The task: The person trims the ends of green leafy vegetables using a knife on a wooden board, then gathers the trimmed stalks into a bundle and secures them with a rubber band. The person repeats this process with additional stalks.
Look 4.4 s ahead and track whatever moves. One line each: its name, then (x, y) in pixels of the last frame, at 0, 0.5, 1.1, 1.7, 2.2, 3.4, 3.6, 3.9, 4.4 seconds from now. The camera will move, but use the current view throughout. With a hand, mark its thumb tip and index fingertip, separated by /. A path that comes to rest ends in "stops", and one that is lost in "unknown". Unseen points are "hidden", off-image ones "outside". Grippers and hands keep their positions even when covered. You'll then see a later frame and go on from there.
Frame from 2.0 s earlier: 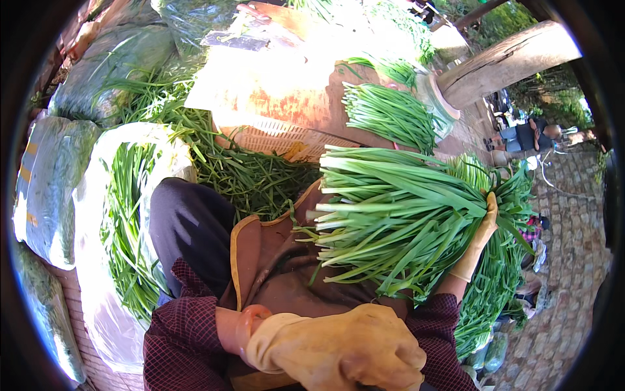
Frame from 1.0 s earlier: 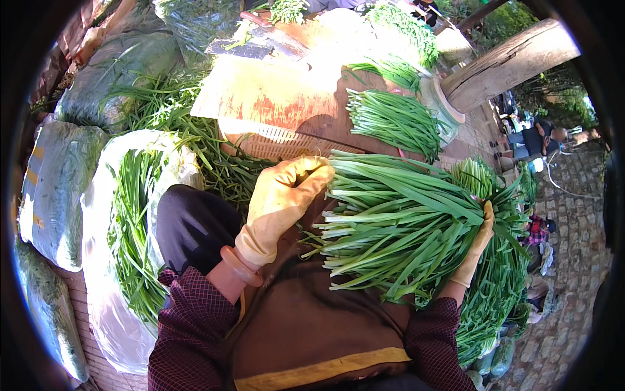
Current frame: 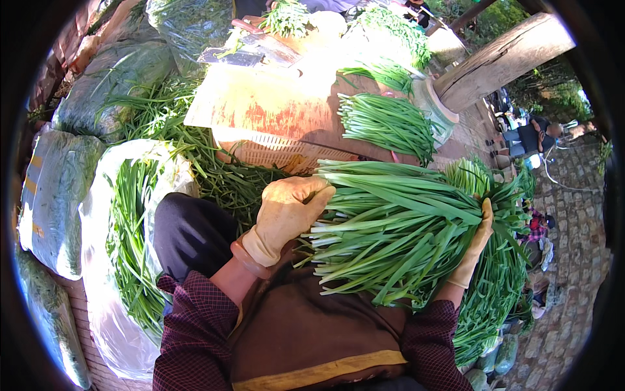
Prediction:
large bunch of green chives: (408, 223) (406, 218) (404, 217) (404, 219) (400, 216) (409, 211) (408, 210) (410, 209) (420, 202)
left hand: (320, 186)/(314, 192) (298, 173)/(303, 171) (320, 184)/(320, 182) (314, 187)/(319, 175) (316, 185)/(328, 182) (129, 127)/(143, 119) (218, 150)/(212, 123) (344, 207)/(351, 190) (409, 237)/(408, 231)
right hand: (488, 201)/(475, 196) (482, 203)/(469, 198) (487, 200)/(473, 193) (481, 202)/(467, 197) (482, 189)/(473, 181) (485, 194)/(476, 188) (485, 193)/(476, 187) (489, 189)/(477, 183) (488, 182)/(482, 176)

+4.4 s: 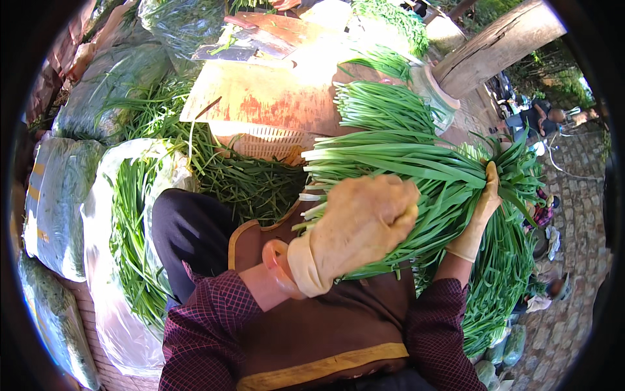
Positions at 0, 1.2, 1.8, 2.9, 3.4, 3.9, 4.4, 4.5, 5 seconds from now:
large bunch of green chives: (422, 188) (403, 199) (399, 198) (397, 199) (401, 198) (407, 196) (398, 196) (399, 195) (402, 192)
left hand: (407, 221)/(405, 214) (317, 208)/(318, 189) (294, 231)/(290, 230) (276, 149)/(279, 153) (312, 168)/(307, 179) (234, 129)/(236, 122) (309, 171)/(309, 163) (318, 176)/(315, 164) (314, 192)/(304, 193)
right hand: (491, 165)/(485, 160) (484, 183)/(476, 172) (482, 176)/(471, 165) (480, 169)/(467, 163) (485, 163)/(472, 158) (502, 168)/(491, 157) (484, 165)/(480, 158) (483, 160)/(481, 156) (484, 162)/(479, 162)

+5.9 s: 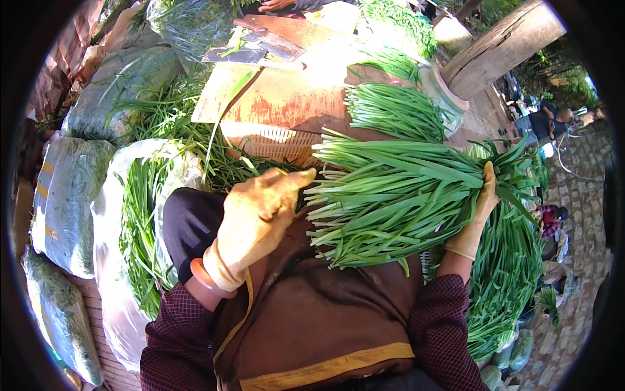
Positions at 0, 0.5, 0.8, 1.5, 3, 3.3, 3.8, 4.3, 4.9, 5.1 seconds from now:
left hand: (292, 202)/(302, 187) (336, 209)/(332, 198) (326, 227)/(321, 219) (312, 189)/(316, 177) (326, 171)/(331, 170) (218, 130)/(230, 130) (322, 219)/(331, 217) (270, 178)/(264, 154) (316, 214)/(324, 194) (273, 204)/(278, 190)
right hand: (489, 168)/(482, 159) (486, 163)/(480, 157) (487, 164)/(479, 158) (487, 173)/(475, 166) (484, 182)/(471, 173) (485, 183)/(472, 171) (485, 170)/(478, 165) (494, 164)/(491, 160) (496, 169)/(487, 163) (496, 173)/(485, 166)

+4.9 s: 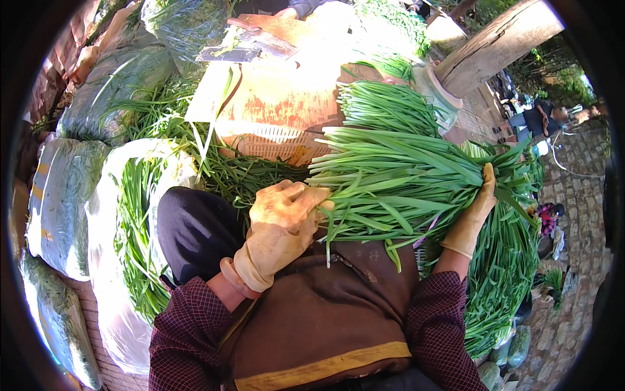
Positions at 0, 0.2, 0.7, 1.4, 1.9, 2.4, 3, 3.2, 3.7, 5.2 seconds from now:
large bunch of green chives: (406, 183) (406, 183) (406, 185) (404, 183) (402, 180) (402, 187) (401, 187) (402, 188) (400, 189) (398, 193)
left hand: (310, 211)/(318, 191) (266, 202)/(271, 188) (254, 166)/(253, 138) (201, 175)/(197, 174) (354, 256)/(381, 238) (287, 276)/(299, 269) (302, 228)/(302, 213) (277, 213)/(280, 213) (308, 212)/(310, 219) (328, 181)/(328, 178)
right hand: (490, 165)/(481, 160) (490, 170)/(479, 163) (483, 169)/(480, 166) (487, 170)/(484, 166) (482, 166)/(482, 161) (484, 170)/(482, 164) (482, 174)/(477, 170) (481, 176)/(478, 171) (481, 177)/(477, 173) (479, 178)/(471, 173)

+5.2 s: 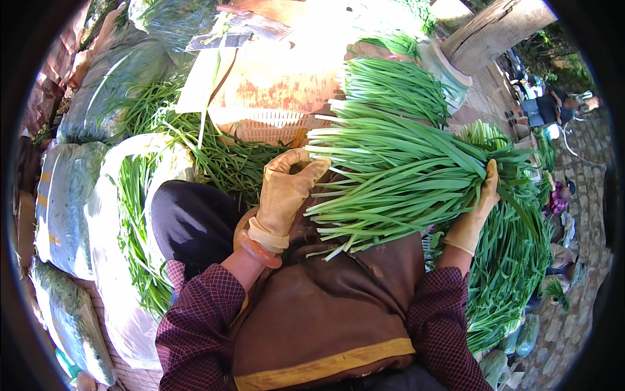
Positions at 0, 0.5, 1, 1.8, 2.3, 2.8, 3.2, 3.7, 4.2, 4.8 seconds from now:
left hand: (326, 167)/(326, 163) (182, 165)/(207, 173) (269, 194)/(270, 171) (305, 224)/(303, 194) (314, 221)/(322, 214) (307, 226)/(310, 218) (171, 149)/(173, 133) (301, 206)/(304, 204) (314, 233)/(324, 219) (286, 216)/(275, 189)

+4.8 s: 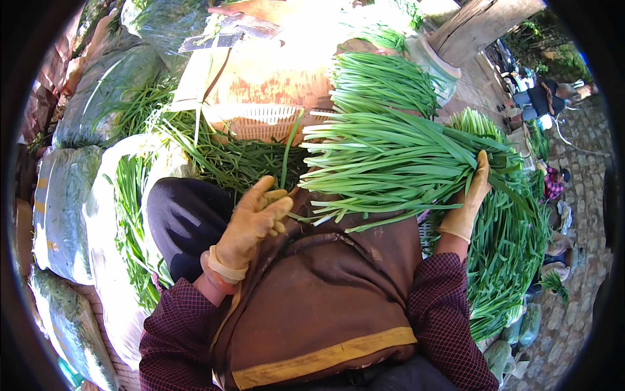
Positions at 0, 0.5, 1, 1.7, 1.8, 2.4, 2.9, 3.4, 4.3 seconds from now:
left hand: (281, 205)/(270, 181) (227, 177)/(243, 171) (316, 226)/(312, 223) (364, 226)/(352, 218) (364, 219)/(353, 215) (248, 182)/(246, 168) (366, 226)/(360, 221) (250, 173)/(253, 156) (323, 224)/(322, 216)
right hand: (484, 151)/(475, 146) (481, 153)/(476, 147) (487, 150)/(481, 142) (485, 145)/(484, 139) (485, 143)/(485, 137) (488, 144)/(484, 137) (484, 140)/(492, 135) (484, 145)/(485, 140) (486, 146)/(483, 141)

